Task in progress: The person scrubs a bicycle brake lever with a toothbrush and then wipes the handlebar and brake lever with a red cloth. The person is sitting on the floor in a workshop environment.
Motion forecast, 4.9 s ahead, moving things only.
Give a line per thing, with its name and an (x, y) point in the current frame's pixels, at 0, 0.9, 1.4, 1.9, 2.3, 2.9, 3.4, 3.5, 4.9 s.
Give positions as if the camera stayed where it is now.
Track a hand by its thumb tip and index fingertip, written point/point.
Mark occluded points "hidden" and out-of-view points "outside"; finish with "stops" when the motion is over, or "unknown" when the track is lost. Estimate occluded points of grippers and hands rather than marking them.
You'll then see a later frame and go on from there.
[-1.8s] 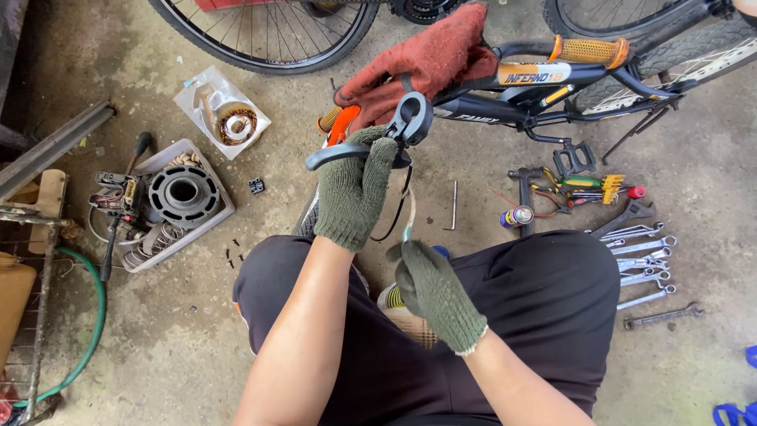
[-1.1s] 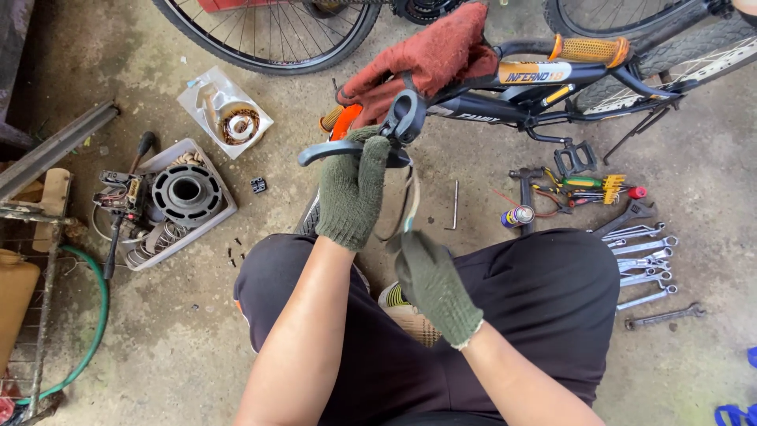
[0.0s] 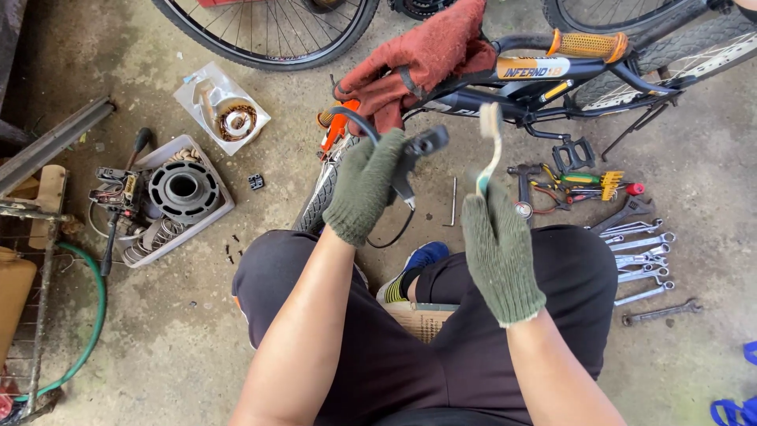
black bicycle brake lever: (401, 156) (382, 164) (391, 163) (397, 167) (392, 166) (372, 168) (374, 174) (370, 166) (388, 176)
white and teal toothbrush: (487, 168) (437, 193) (426, 186) (424, 171) (423, 173) (411, 180) (410, 211) (405, 204) (407, 228)
left hand: (406, 131)/(406, 158) (359, 132)/(385, 141) (379, 133)/(392, 137) (382, 133)/(398, 142) (383, 132)/(391, 140) (356, 133)/(379, 139) (351, 127)/(389, 147) (343, 122)/(388, 149) (347, 135)/(382, 156)
right hand: (467, 206)/(471, 180) (436, 219)/(431, 196) (413, 214)/(413, 203) (430, 215)/(419, 199) (428, 207)/(421, 204) (409, 204)/(419, 178) (417, 233)/(409, 227) (416, 236)/(404, 223) (415, 269)/(414, 250)

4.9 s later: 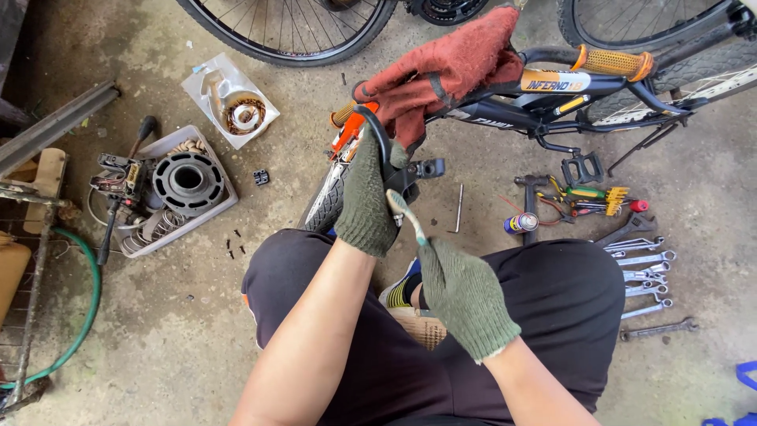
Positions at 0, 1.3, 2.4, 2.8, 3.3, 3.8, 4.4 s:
black bicycle brake lever: (399, 175) (424, 180) (467, 185) (463, 181) (462, 184) (465, 191) (463, 192)
white and teal toothbrush: (416, 230) (497, 179) (528, 175) (478, 213) (481, 211) (473, 212) (507, 201)
left hand: (360, 132)/(395, 155) (401, 128)/(426, 145) (462, 223)/(459, 206) (457, 210)/(444, 195) (451, 204)/(426, 202) (451, 216)/(433, 219) (454, 215)/(437, 211)
right hand: (423, 271)/(422, 252) (458, 208)/(478, 187) (505, 200)/(497, 212) (477, 243)/(486, 222) (486, 240)/(489, 225) (484, 238)/(489, 226) (504, 237)/(506, 223)

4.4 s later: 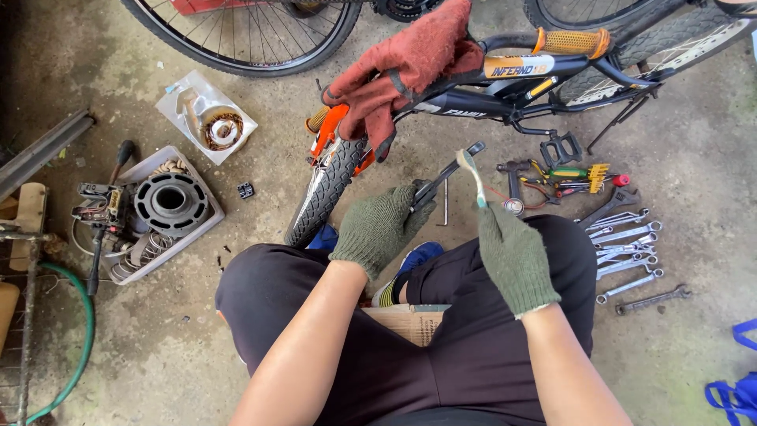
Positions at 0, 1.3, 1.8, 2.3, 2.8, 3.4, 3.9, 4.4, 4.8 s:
black bicycle brake lever: (433, 187) (438, 189) (438, 190) (438, 193) (439, 184) (438, 183) (439, 184) (439, 184) (416, 192)
white and teal toothbrush: (479, 192) (477, 201) (464, 214) (498, 192) (470, 205) (458, 211) (476, 198) (504, 180) (485, 168)
left hand: (426, 210)/(410, 208) (424, 219)/(425, 185) (427, 217)/(418, 202) (427, 220)/(416, 204) (425, 203)/(417, 196) (427, 210)/(416, 193) (427, 199)/(413, 186) (430, 208)/(439, 212) (414, 197)/(425, 185)
right hand: (480, 227)/(481, 214) (477, 228)/(480, 222) (469, 242)/(477, 230) (497, 216)/(502, 210) (475, 230)/(482, 221) (462, 236)/(470, 227) (472, 225)/(474, 215) (475, 200)/(470, 213) (446, 194)/(455, 201)

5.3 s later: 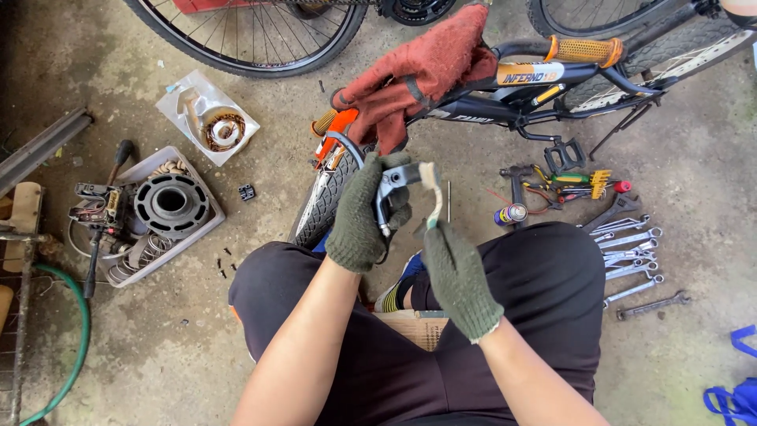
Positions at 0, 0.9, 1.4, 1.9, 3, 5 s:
black bicycle brake lever: (386, 185) (383, 182) (385, 176) (386, 183) (393, 201) (371, 201)
white and teal toothbrush: (435, 211) (434, 196) (427, 203) (427, 197) (446, 194) (391, 243)
left hand: (371, 157)/(395, 165) (354, 164)/(376, 158) (372, 158)/(396, 156) (370, 164)/(395, 160) (378, 167)/(398, 179) (357, 163)/(374, 185)
right hand: (427, 240)/(420, 234) (426, 228)/(417, 225) (427, 232)/(420, 230) (429, 229)/(421, 225) (406, 231)/(412, 208) (392, 284)/(385, 275)

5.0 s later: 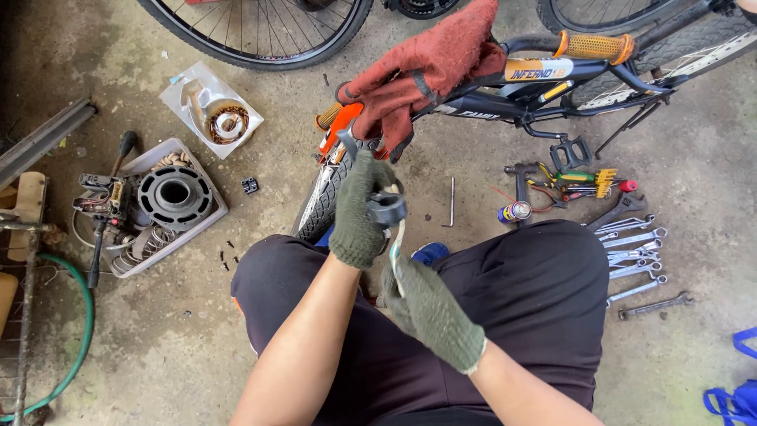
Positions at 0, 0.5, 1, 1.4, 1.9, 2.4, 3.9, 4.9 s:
black bicycle brake lever: (378, 196) (381, 199) (373, 209) (357, 198) (367, 188) (384, 189) (391, 186) (386, 181)
white and teal toothbrush: (397, 239) (389, 231) (400, 259) (371, 276) (402, 241) (415, 221) (419, 216) (411, 227)
left hand: (365, 157)/(382, 180) (371, 163)/(391, 178) (373, 164)/(383, 175) (361, 153)/(382, 172) (340, 145)/(372, 169) (367, 150)/(384, 171) (375, 151)/(391, 171) (367, 138)/(378, 158)
right hand: (397, 281)/(391, 271) (399, 258)/(388, 257) (409, 281)/(398, 283) (382, 305)/(377, 300) (400, 287)/(398, 265) (414, 264)/(411, 255) (422, 253)/(414, 244) (411, 255)/(401, 263)

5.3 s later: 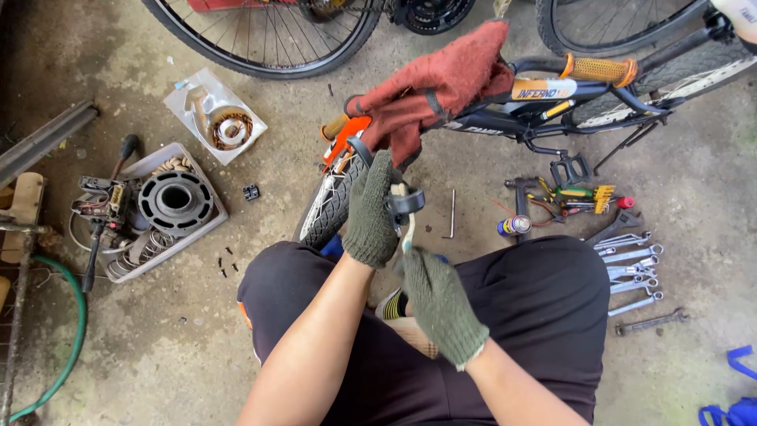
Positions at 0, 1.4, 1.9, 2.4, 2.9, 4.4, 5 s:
black bicycle brake lever: (392, 198) (382, 190) (391, 184) (388, 184) (399, 189) (382, 178) (383, 180)
white and teal toothbrush: (409, 237) (402, 233) (415, 206) (411, 225) (422, 207) (407, 226) (413, 229)
left hand: (381, 160)/(400, 176) (354, 171)/(381, 171) (369, 151)/(386, 173) (367, 145)/(386, 175) (375, 145)/(401, 178) (355, 130)/(373, 154) (355, 140)/(379, 155)
right hand: (410, 285)/(401, 258) (400, 265)/(395, 259) (410, 262)/(405, 245) (404, 280)/(402, 249) (415, 246)/(409, 242) (411, 260)/(407, 251) (420, 249)/(425, 243)

